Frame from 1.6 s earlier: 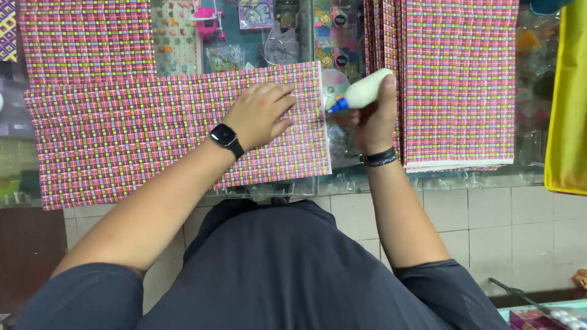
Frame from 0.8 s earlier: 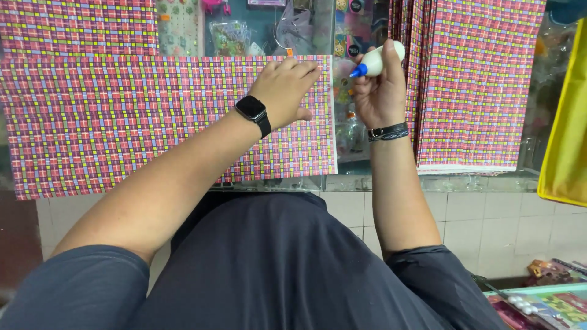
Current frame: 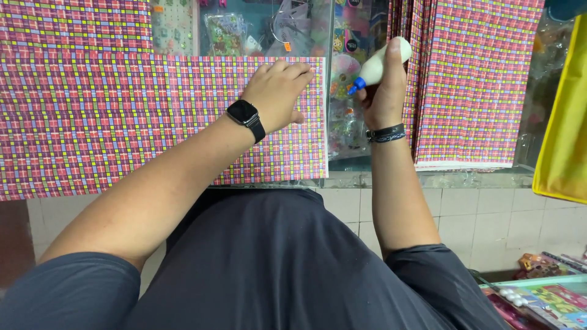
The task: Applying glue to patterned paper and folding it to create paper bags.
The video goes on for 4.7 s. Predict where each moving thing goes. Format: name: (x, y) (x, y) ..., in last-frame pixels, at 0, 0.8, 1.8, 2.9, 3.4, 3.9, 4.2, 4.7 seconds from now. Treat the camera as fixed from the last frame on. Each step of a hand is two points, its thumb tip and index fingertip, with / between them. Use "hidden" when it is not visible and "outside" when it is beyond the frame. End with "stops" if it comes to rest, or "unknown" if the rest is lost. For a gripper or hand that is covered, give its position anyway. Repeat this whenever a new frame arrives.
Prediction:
small white glue bottle with blue nozzle: (380, 64) (355, 47) (354, 56) (352, 136) (358, 146) (360, 49) (357, 46) (353, 62)
right hand: (397, 44)/(376, 58) (342, 33)/(350, 50) (340, 40)/(347, 57) (340, 128)/(347, 133) (355, 140)/(354, 148) (351, 38)/(355, 50) (345, 36)/(352, 47) (339, 50)/(347, 61)

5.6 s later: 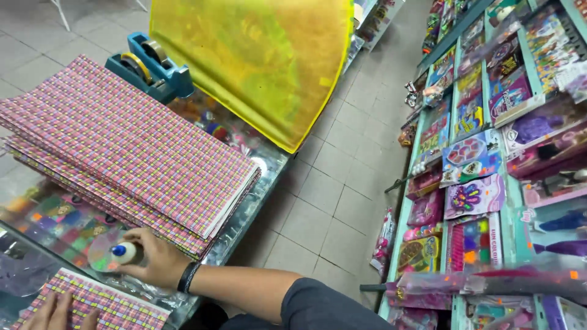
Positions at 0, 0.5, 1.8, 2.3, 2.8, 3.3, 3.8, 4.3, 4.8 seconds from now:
pink plaid paper bag: (92, 312) outside outside outside outside outside outside outside outside
left hand: (97, 310)/(66, 289) outside/(66, 302) outside outside outside outside outside outside outside
right hand: (119, 271)/(126, 237) outside outside outside/(131, 298) (113, 323)/(99, 274) outside/(39, 321) outside outside outside

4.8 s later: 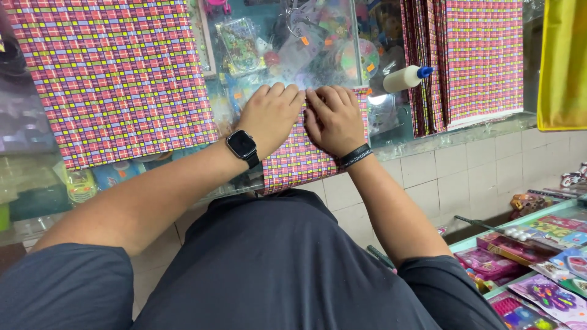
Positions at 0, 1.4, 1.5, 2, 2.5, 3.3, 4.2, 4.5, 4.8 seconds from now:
pink plaid paper bag: (305, 147) (307, 147) (307, 148) (309, 148) (308, 148) (308, 148) (309, 148) (314, 147) (317, 146)
left hand: (295, 116)/(301, 93) (300, 111)/(305, 100) (300, 108)/(304, 100) (300, 98)/(300, 107) (307, 98)/(310, 105) (308, 100)/(308, 108) stops
right hand: (307, 108)/(307, 91) (317, 115)/(324, 90) (316, 114)/(325, 91) (332, 103)/(335, 87) (332, 106)/(331, 92) (331, 109)/(331, 92) (341, 104)/(347, 93) (351, 103)/(360, 90) (352, 105)/(367, 85)

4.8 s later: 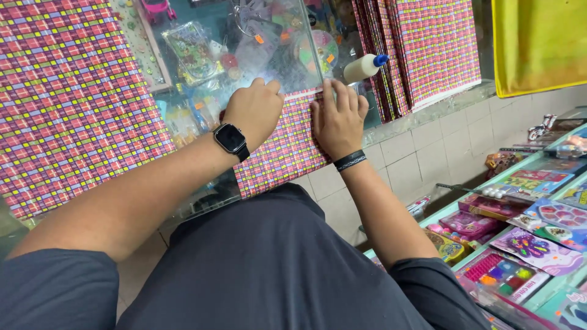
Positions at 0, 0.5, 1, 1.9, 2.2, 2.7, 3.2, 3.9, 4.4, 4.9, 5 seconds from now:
left hand: (270, 104)/(269, 112) (255, 105)/(255, 113) (244, 110)/(245, 114) (250, 114)/(236, 125) (248, 118)/(235, 125) (249, 125)/(238, 117) (245, 128)/(236, 119) (225, 135)/(225, 126) (227, 127)/(220, 129) (222, 132)/(211, 134) (221, 132)/(211, 134)
right hand: (314, 101)/(325, 79) (303, 106)/(308, 87) (303, 107)/(307, 86) (274, 118)/(270, 92) (275, 119)/(272, 92) (279, 125)/(262, 104) (283, 130)/(258, 109) (281, 127)/(248, 112) (272, 133)/(233, 111) (305, 117)/(303, 81) (313, 114)/(311, 77)

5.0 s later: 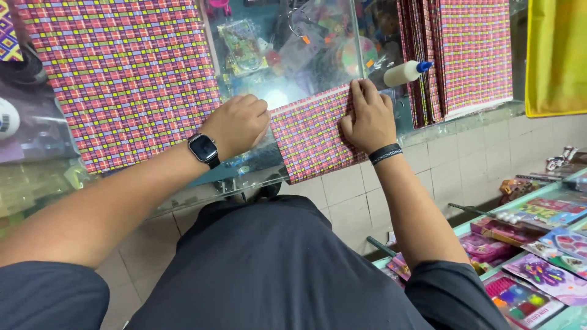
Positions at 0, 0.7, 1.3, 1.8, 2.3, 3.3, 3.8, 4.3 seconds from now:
pink plaid paper bag: (321, 139) (327, 150) (356, 175) (341, 131) (333, 111) (318, 72) (315, 70) (316, 65)
left hand: (266, 122)/(256, 122) (283, 122)/(281, 112) (314, 174)/(312, 173) (319, 90)/(305, 98) unknown
right hand: (350, 114)/(353, 80) (338, 118)/(350, 96) (381, 162)/(378, 159) (404, 86)/(402, 87) unknown

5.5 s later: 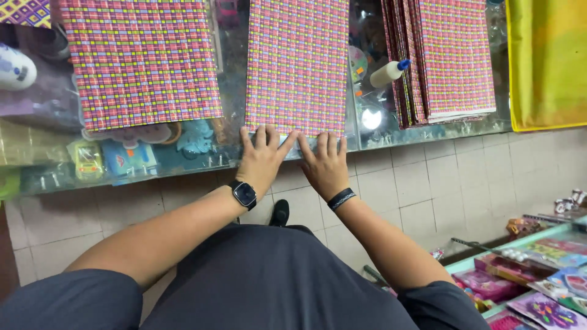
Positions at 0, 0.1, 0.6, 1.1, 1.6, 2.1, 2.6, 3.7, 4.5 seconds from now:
pink plaid paper bag: (297, 57) (297, 57) (301, 58) (301, 57) (292, 69) (291, 78) (293, 86) (227, 16) (134, 39)
left hand: (275, 152)/(296, 132) (274, 153)/(295, 132) (276, 164)/(293, 133) (263, 164)/(256, 134) (264, 173)/(257, 152) (243, 157)/(246, 169) (261, 175)/(259, 176) (134, 74)/(132, 66) (87, 119)/(92, 133)
right hand: (301, 161)/(300, 134) (302, 159)/(299, 134) (301, 160)/(302, 135) (319, 164)/(332, 141) (343, 160)/(342, 149) (344, 161)/(339, 169) (335, 153)/(327, 160) (252, 126)/(258, 135) (216, 105)/(226, 115)

